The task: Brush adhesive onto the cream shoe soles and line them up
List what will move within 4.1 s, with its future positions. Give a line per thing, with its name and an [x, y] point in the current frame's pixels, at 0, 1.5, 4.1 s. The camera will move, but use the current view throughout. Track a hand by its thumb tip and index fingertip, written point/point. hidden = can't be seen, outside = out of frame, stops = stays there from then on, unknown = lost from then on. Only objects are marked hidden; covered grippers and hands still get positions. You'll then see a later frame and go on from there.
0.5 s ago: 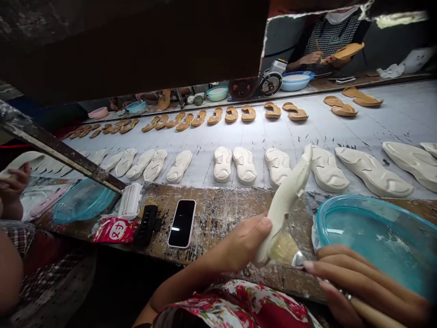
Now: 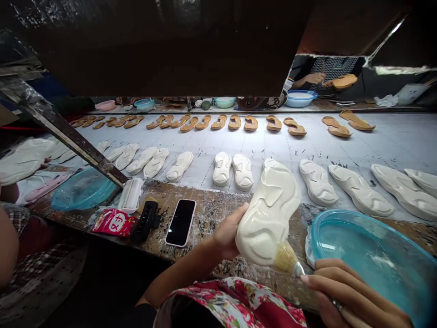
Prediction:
wooden-handled brush: [324, 293] [377, 275] outside
cream shoe sole: [269, 213] [263, 238] [361, 247]
left hand: [248, 204]/[278, 213] [241, 216]/[266, 226] [299, 224]/[323, 240]
right hand: [315, 288]/[308, 287] [350, 268]/[341, 258] [386, 259]/[378, 248]

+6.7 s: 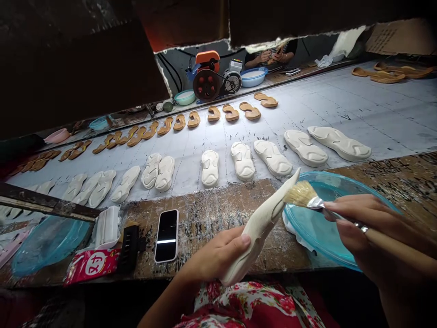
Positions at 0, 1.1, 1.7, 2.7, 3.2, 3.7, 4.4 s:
wooden-handled brush: [358, 228] [368, 251] [390, 227] [357, 249] [362, 264] [365, 268] [414, 216]
cream shoe sole: [261, 228] [252, 214] [259, 207] [269, 207] [275, 192] [266, 200] [264, 226]
left hand: [250, 237]/[265, 248] [239, 207]/[261, 210] [245, 205]/[263, 204] [252, 205]/[273, 210] [264, 212]/[270, 203] [242, 197]/[272, 195] [247, 203]/[274, 208]
right hand: [339, 224]/[331, 209] [320, 239]/[315, 242] [345, 225]/[342, 231] [315, 237]/[306, 241] [311, 246]/[302, 250] [328, 250]/[321, 255] [376, 210]/[378, 230]

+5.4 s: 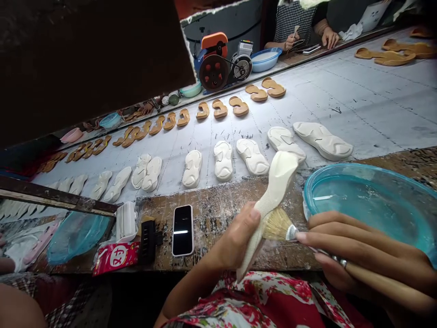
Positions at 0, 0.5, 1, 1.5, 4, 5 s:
wooden-handled brush: [341, 262] [310, 294] [360, 275] [380, 210] [426, 197] outside
cream shoe sole: [268, 210] [252, 201] [254, 207] [276, 211] [168, 161] [168, 161]
cream shoe sole: [223, 159] [223, 159] [223, 159] [223, 159] [297, 204] [323, 219]
left hand: [258, 208]/[278, 211] [226, 185]/[257, 180] [245, 181]/[276, 182] [252, 186]/[288, 189] [302, 207]/[303, 217] [300, 208]/[321, 227]
right hand: [318, 252]/[301, 241] [319, 291]/[275, 275] [333, 261]/[327, 265] [340, 249]/[319, 232] [409, 193]/[394, 184] [414, 214]/[407, 210]

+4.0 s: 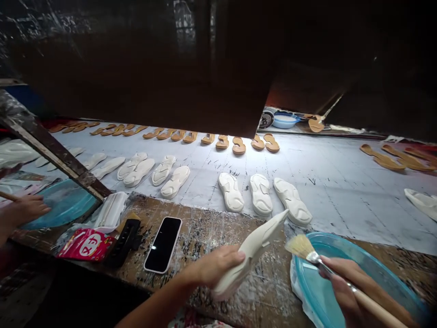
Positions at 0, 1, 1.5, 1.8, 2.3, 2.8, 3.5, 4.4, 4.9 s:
wooden-handled brush: [345, 286] [351, 317] [410, 325] [397, 307] outside outside outside [432, 314] outside
cream shoe sole: [251, 252] [265, 275] [251, 254] [252, 254] [289, 253] [294, 251] [285, 249] [264, 251] [285, 246]
left hand: [248, 255]/[251, 266] [245, 254]/[259, 281] [240, 239]/[265, 256] [241, 243]/[265, 256] [270, 245]/[292, 270] [278, 249]/[295, 272] [263, 232]/[293, 244] [251, 229]/[280, 243] [259, 228]/[284, 237]
right hand: [335, 278]/[326, 264] [328, 297]/[319, 289] [364, 296]/[363, 302] [348, 297]/[357, 313] [317, 317]/[308, 312] outside/[332, 320] outside [387, 283]/[384, 288] [409, 294]/[399, 290]

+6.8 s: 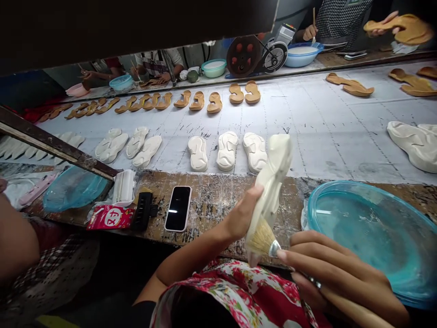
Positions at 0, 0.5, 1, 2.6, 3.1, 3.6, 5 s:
wooden-handled brush: [318, 285] [334, 285] hidden [345, 265] [395, 254] [436, 244] outside
cream shoe sole: [269, 193] [253, 191] [269, 201] [168, 147] stops
cream shoe sole: [227, 149] [227, 149] [227, 149] [227, 149] [225, 149] [230, 151] [379, 219]
left hand: [259, 183]/[287, 196] [230, 169]/[269, 167] [247, 173]/[287, 183] [209, 143]/[207, 143] [240, 162]/[235, 155] [223, 151]/[220, 150] [338, 227]/[336, 246]
right hand: [299, 284]/[286, 256] [316, 269]/[306, 265] unknown

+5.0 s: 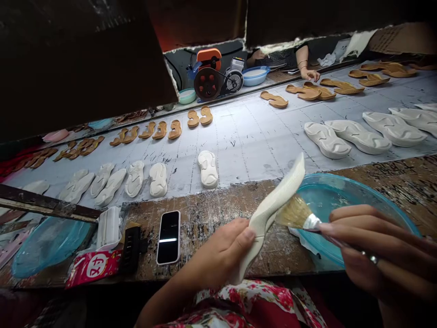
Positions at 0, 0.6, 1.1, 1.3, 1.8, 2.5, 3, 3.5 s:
wooden-handled brush: [355, 248] [321, 288] [345, 254] [355, 241] [359, 279] [335, 270] [398, 228] [391, 234]
cream shoe sole: [271, 214] [267, 200] [276, 214] [275, 211] [265, 197] [271, 186] [245, 175] [273, 214]
left hand: [253, 228]/[266, 245] [252, 209]/[265, 227] [249, 208]/[274, 226] [248, 207]/[275, 221] [236, 197]/[268, 200] [239, 192]/[261, 187] [235, 198]/[243, 186] [252, 198]/[277, 202]
right hand: [342, 249]/[326, 237] [306, 283]/[288, 274] unknown

